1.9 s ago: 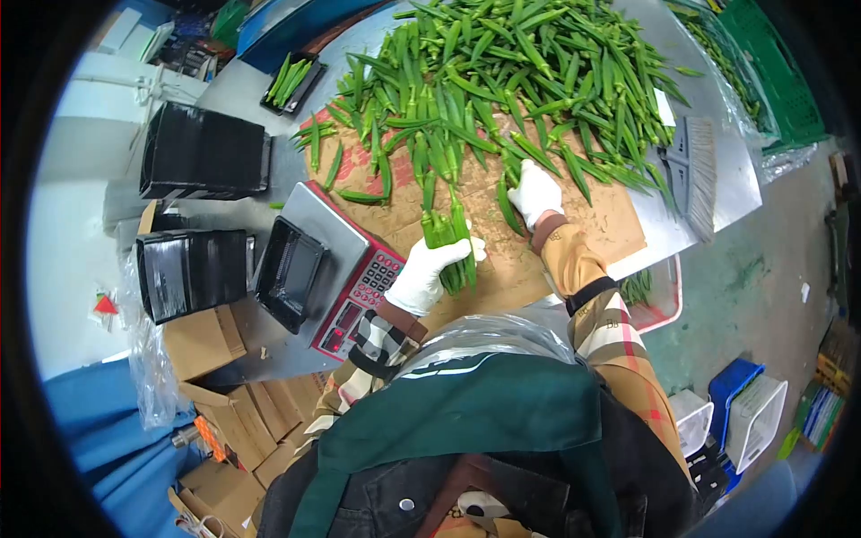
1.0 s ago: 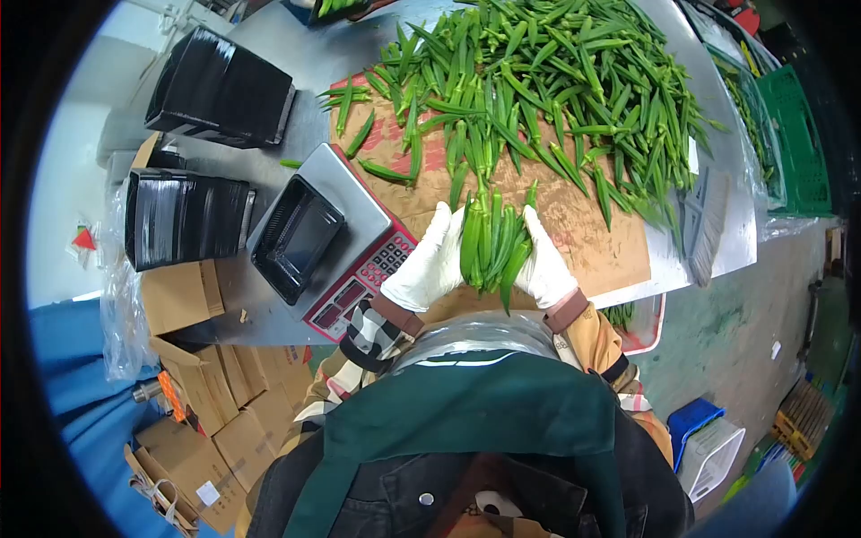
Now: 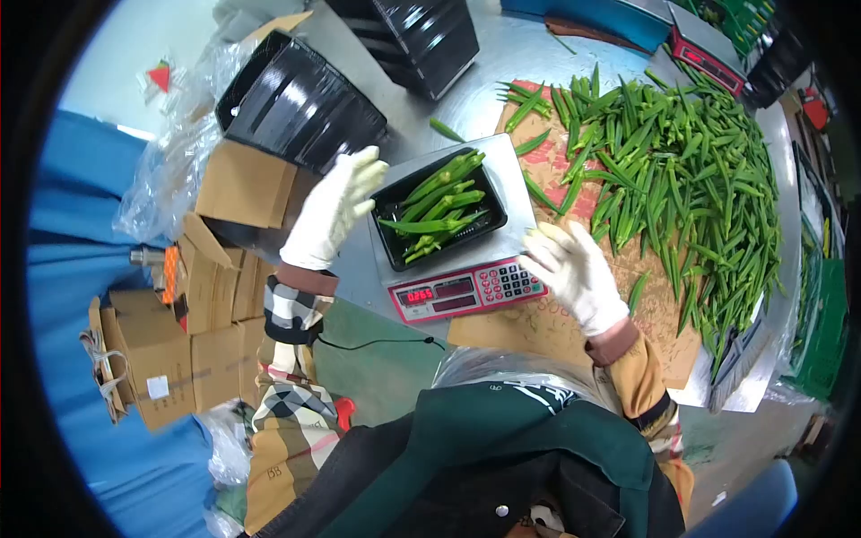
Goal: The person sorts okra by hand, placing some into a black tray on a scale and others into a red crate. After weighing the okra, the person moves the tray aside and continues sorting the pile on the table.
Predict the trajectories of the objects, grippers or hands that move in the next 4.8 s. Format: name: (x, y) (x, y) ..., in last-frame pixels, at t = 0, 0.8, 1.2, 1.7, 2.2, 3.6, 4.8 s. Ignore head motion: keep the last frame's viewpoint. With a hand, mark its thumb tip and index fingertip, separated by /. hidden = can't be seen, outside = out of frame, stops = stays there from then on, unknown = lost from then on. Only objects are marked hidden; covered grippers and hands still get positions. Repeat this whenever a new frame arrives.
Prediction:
black plastic tray: (437, 207) (438, 208) (505, 118) (524, 40) (523, 33) stops
bunch of okra: (437, 206) (437, 206) (505, 115) (527, 36) stops
okra pod: (636, 293) (636, 293) (636, 293) (636, 293) (639, 291) (671, 371) hidden
left hand: (341, 156)/(375, 156) (395, 239)/(393, 239) (463, 144)/(469, 146) (524, 58)/(523, 61) (567, 118)/(566, 89) (437, 234)/(438, 205) (669, 214)/(672, 161)
right hand: (576, 225)/(541, 228) (606, 294)/(592, 289) (603, 297)/(588, 293) (638, 328)/(626, 320) (634, 311)/(646, 305) (672, 390)/(680, 382) (737, 282)/(764, 280)

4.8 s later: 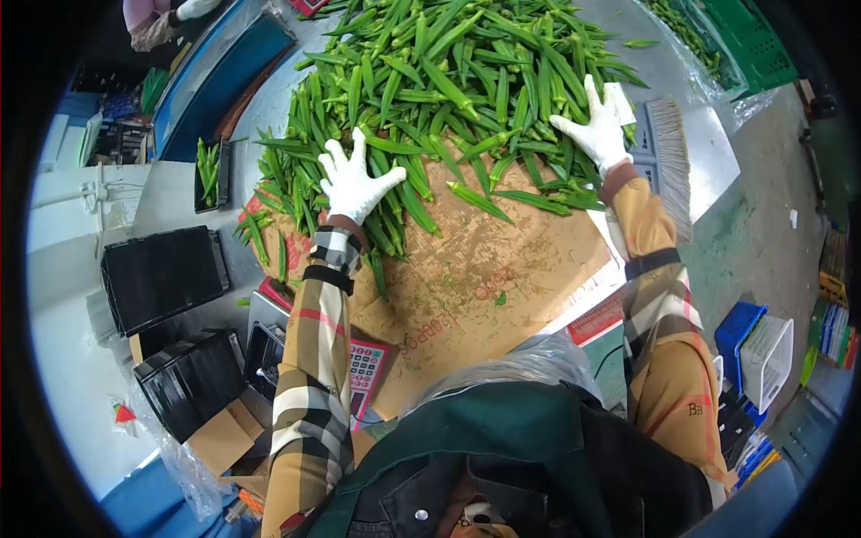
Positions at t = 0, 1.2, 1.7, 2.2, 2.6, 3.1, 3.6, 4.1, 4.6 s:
bunch of okra: hidden hidden hidden hidden hidden hidden (478, 274) (454, 331) (472, 283)
okra pod: hidden hidden (449, 171) (626, 272) hidden hidden hidden hidden hidden
left hand: (404, 174)/(355, 130) (436, 326)/(414, 289) (395, 329)/(377, 307) (363, 331)/(369, 323) (465, 294)/(438, 296) (447, 298)/(441, 288) (486, 286)/(479, 273) (470, 314)/(467, 294) (476, 283)/(465, 274)
right hand: (556, 121)/(589, 77) (512, 300)/(504, 261) (445, 213)/(453, 192) (618, 285)/(624, 275) (516, 286)/(521, 262) (558, 279)/(562, 262) (558, 292)/(565, 275) (535, 304)/(544, 281) (527, 257)/(539, 234)

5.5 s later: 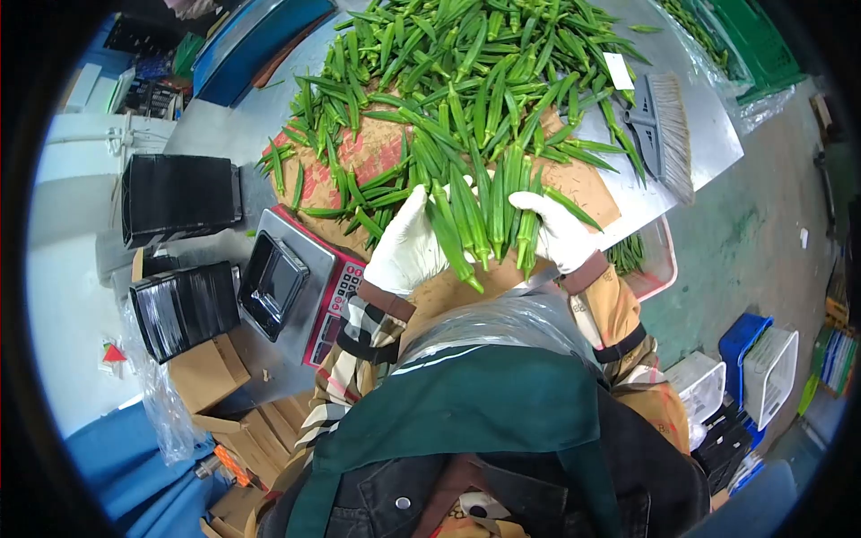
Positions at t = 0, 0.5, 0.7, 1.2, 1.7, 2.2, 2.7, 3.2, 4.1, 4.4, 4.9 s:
black plastic tray: (273, 284) (273, 284) (273, 284) (273, 284) (273, 284) (273, 284) (273, 284) (273, 284) (276, 216) (337, 165) (402, 206)
bunch of okra: (482, 219) (430, 226) (373, 248) (205, 302) (216, 315) (216, 315) (216, 315) (216, 315) (264, 223) (325, 169) (392, 206)
okra pod: hidden hidden hidden hidden hidden hidden (256, 291) (347, 242) hidden hidden hidden
left hand: (419, 185)/(466, 183) (394, 214)/(430, 195) (358, 229)/(395, 201) (211, 301)/(220, 256) (210, 325)/(205, 315) (245, 335)/(249, 331) (256, 300)/(250, 297) (342, 275)/(331, 263) (257, 264)/(259, 254) (293, 211)/(300, 201) (351, 236)/(359, 226)
right hand: (516, 197)/(491, 178) (428, 213)/(443, 196) (398, 223)/(398, 203) (444, 205)/(425, 212) (483, 219)/(478, 214) (496, 231)/(494, 229) (498, 229)/(495, 229) (420, 258)/(417, 243) (579, 246)/(580, 248) (587, 222)/(600, 204) (613, 159)/(619, 138)

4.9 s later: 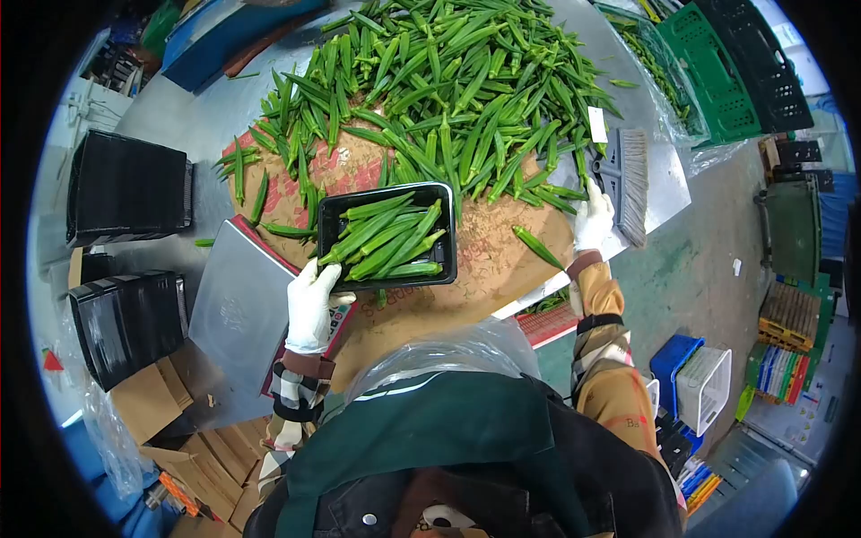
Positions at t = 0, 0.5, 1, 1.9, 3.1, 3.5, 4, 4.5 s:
black plastic tray: (386, 237) (406, 233) (275, 153) (224, 99) stops
bunch of okra: (385, 238) (402, 235) (274, 154) (221, 98) stops
bunch of okra: hidden hidden hidden hidden hidden (437, 187) (563, 177) (487, 156)
okra pod: (581, 168) (450, 191) hidden hidden hidden hidden hidden hidden
okra pod: hidden hidden hidden hidden (351, 261) (340, 244) (518, 266) hidden
left hand: (335, 266)/(341, 254) (352, 259)/(358, 249) (228, 193)/(235, 184) (74, 331)/(68, 329) (258, 342)/(249, 328) (354, 248)/(335, 239) (488, 280)/(478, 241) (427, 196)/(387, 184)
right hand: (580, 206)/(589, 187) (487, 206)/(489, 190) (487, 251)/(489, 231) (467, 259)/(466, 240) (499, 240)/(503, 226) (437, 201)/(447, 179) (547, 180)/(536, 167) (469, 167)/(492, 155)

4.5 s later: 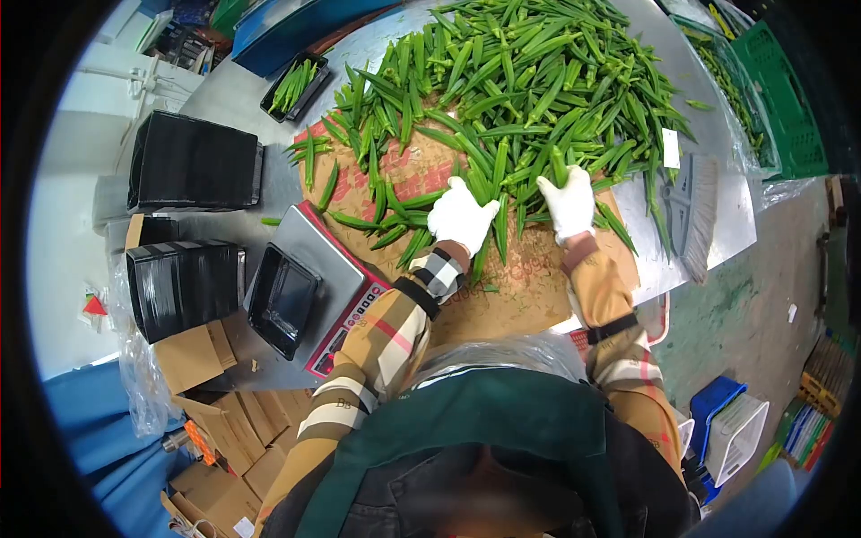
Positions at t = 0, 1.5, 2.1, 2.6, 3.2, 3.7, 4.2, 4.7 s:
black plastic tray: (282, 300) (282, 300) (282, 300) (282, 300) (282, 300) (282, 300) (283, 294) (280, 130)
bunch of okra: (558, 171) (498, 199) (483, 272) (410, 271) (281, 301) (281, 301) (282, 296) (277, 133)
left hand: (493, 206)/(455, 189) (431, 206)/(425, 182) (455, 263)/(480, 247) (378, 290)/(373, 252) (210, 316)/(226, 299) (230, 351)/(241, 341) (274, 333)/(275, 327) (258, 162)/(263, 161)
right hand: (538, 181)/(562, 171) (502, 216)/(509, 203) (506, 263)/(490, 248) (397, 274)/(381, 275) (366, 280)/(359, 283) (515, 283)/(508, 279) (484, 267)/(478, 263) (481, 282)/(476, 276)

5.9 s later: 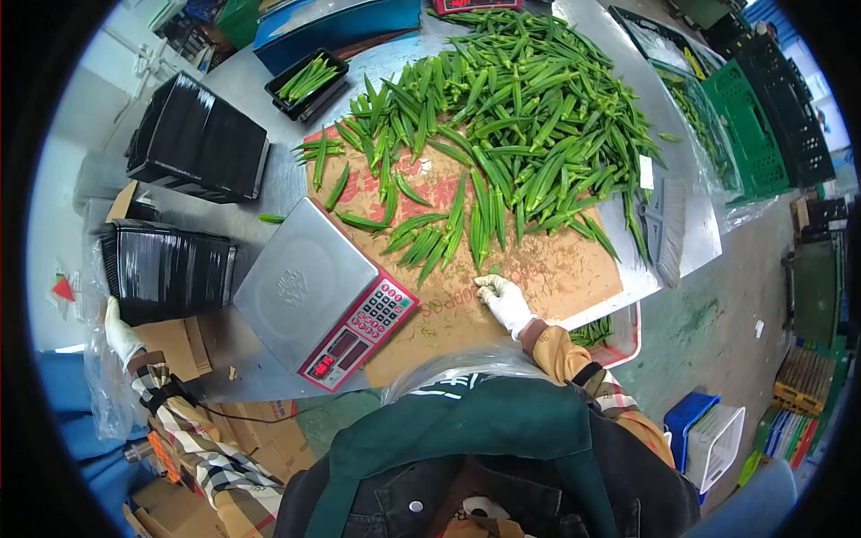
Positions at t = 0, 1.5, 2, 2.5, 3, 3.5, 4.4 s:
bunch of okra: hidden (515, 202) (486, 210) (476, 210) (553, 176) (537, 167) (493, 251)
left hand: (110, 303)/(110, 296) (408, 232)/(405, 233) (430, 251)/(420, 232) (418, 223)/(414, 212) (451, 198)/(435, 187) (460, 205)/(441, 193) (490, 244)/(488, 226)
right hand: (482, 291)/(476, 283) (513, 214)/(516, 202) (480, 227)/(502, 203) (477, 228)/(493, 215) (541, 189)/(553, 184) (531, 181)/(554, 170) (502, 250)/(496, 230)

